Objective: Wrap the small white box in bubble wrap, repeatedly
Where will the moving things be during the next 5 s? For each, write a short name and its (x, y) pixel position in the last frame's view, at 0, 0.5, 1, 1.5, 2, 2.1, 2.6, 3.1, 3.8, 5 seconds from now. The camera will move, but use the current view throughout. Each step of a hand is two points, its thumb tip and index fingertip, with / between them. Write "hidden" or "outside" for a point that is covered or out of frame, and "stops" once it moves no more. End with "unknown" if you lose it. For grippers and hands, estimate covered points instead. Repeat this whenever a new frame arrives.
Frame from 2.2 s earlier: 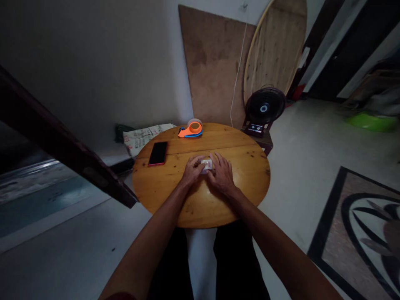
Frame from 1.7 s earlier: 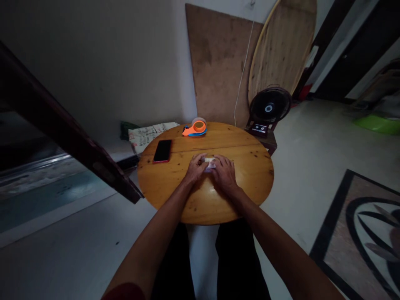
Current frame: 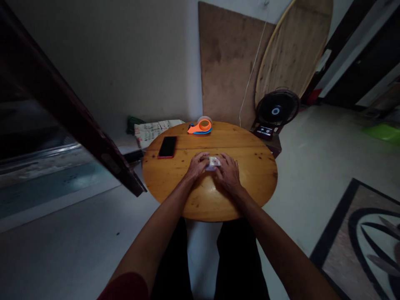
left hand: (209, 161)/(210, 154) (212, 161)/(210, 155) (211, 160)/(209, 154) (200, 157)/(199, 153) (198, 156)/(200, 153) (198, 157)/(200, 153) (199, 156)/(200, 154) (192, 156)/(195, 153) (192, 155)/(195, 153) (201, 158)/(203, 156)
right hand: (216, 167)/(216, 158) (217, 166)/(215, 160) (225, 161)/(223, 159) (231, 159)/(227, 159) (231, 159)/(227, 160) (231, 159)/(227, 161) (232, 158)/(228, 160) stops

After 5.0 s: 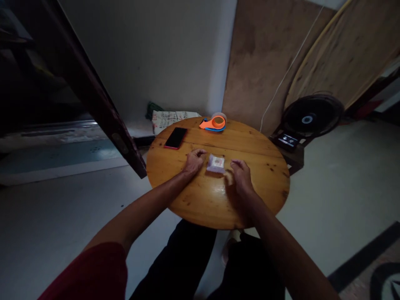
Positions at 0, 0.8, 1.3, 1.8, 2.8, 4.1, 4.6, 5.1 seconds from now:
left hand: (205, 156)/(207, 154) (215, 166)/(217, 146) (217, 168)/(216, 145) (217, 168)/(217, 146) (215, 169)/(217, 146) (216, 169)/(217, 145) (218, 175)/(218, 146) (219, 167)/(218, 145)

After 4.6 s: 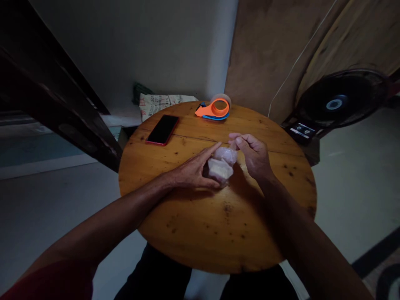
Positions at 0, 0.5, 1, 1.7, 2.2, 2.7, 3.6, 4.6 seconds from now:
bubble wrap sheet: (222, 165) (221, 165) (222, 162) (216, 166) (218, 161) (220, 160) (223, 155) (226, 157)
left hand: (219, 187)/(219, 142) (220, 177)/(220, 141) (218, 165)/(217, 137) (219, 166)/(219, 151) (218, 164)/(214, 140) (210, 153)/(210, 148) (210, 148)/(206, 142) (218, 155)/(220, 149)
right hand: (237, 139)/(232, 143) (232, 149)/(227, 144) (234, 144)/(232, 144) (231, 145)/(232, 147) (231, 150)/(229, 155) (233, 147)/(231, 145) (233, 146)/(230, 139) (234, 148)/(225, 138)

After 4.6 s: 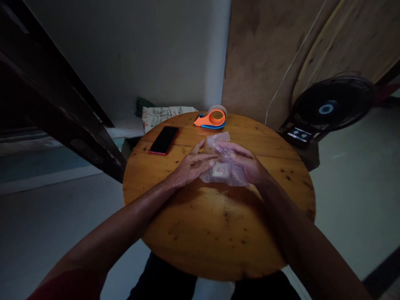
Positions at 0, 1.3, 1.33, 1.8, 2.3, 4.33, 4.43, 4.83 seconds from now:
bubble wrap sheet: (223, 163) (222, 165) (222, 165) (215, 170) (216, 168) hidden (207, 167) (219, 179)
left hand: (215, 162)/(217, 156) (206, 170)/(211, 168) (206, 173)/(211, 172) (209, 193)/(219, 190) (217, 207)/(212, 211) unknown
right hand: (229, 155)/(221, 146) (235, 151)/(236, 160) (235, 154)/(236, 162) (239, 165)/(237, 165) unknown

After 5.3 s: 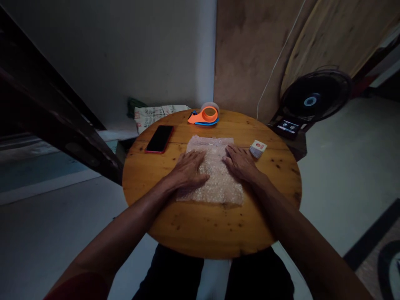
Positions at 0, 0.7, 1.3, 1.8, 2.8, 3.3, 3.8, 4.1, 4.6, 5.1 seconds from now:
small white box: (258, 149) (258, 149) (258, 149) (258, 149) hidden hidden (195, 175) (220, 158) (215, 167) (214, 167)
left hand: (207, 176)/(207, 153) (194, 164)/(200, 155) (206, 167)/(208, 159) (226, 213)/(235, 194) (222, 200)/(227, 177) (222, 200)/(227, 177) unknown
right hand: (225, 157)/(225, 150) (229, 155)/(228, 149) (230, 156)/(228, 149) (229, 155)/(227, 148) (247, 146)/(248, 137) unknown

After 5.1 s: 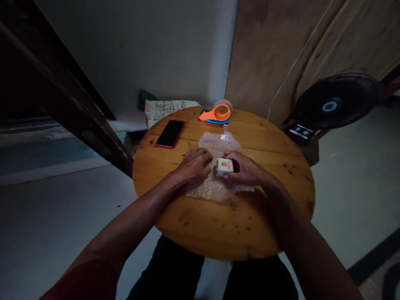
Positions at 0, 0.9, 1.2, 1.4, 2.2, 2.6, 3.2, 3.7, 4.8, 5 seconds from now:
bubble wrap sheet: (218, 168) (218, 170) (218, 170) (218, 170) (220, 170) (221, 170) (224, 172) (224, 162) (224, 157) (224, 157)
left hand: (208, 167)/(212, 162) (207, 167)/(212, 162) (207, 167)/(212, 162) (207, 167)/(212, 162) (207, 167)/(212, 163) (205, 163)/(210, 158) (214, 198)/(212, 200) (213, 188)/(213, 191) (225, 162)/(217, 162) (225, 160)/(217, 162)
right hand: (226, 177)/(223, 162) (223, 177)/(222, 161) (223, 178)/(222, 162) (223, 178)/(222, 162) (228, 176)/(221, 162) (230, 173)/(222, 158) (227, 176)/(223, 163) (226, 173)/(222, 160) (232, 163)/(233, 164) (231, 162)/(232, 163)

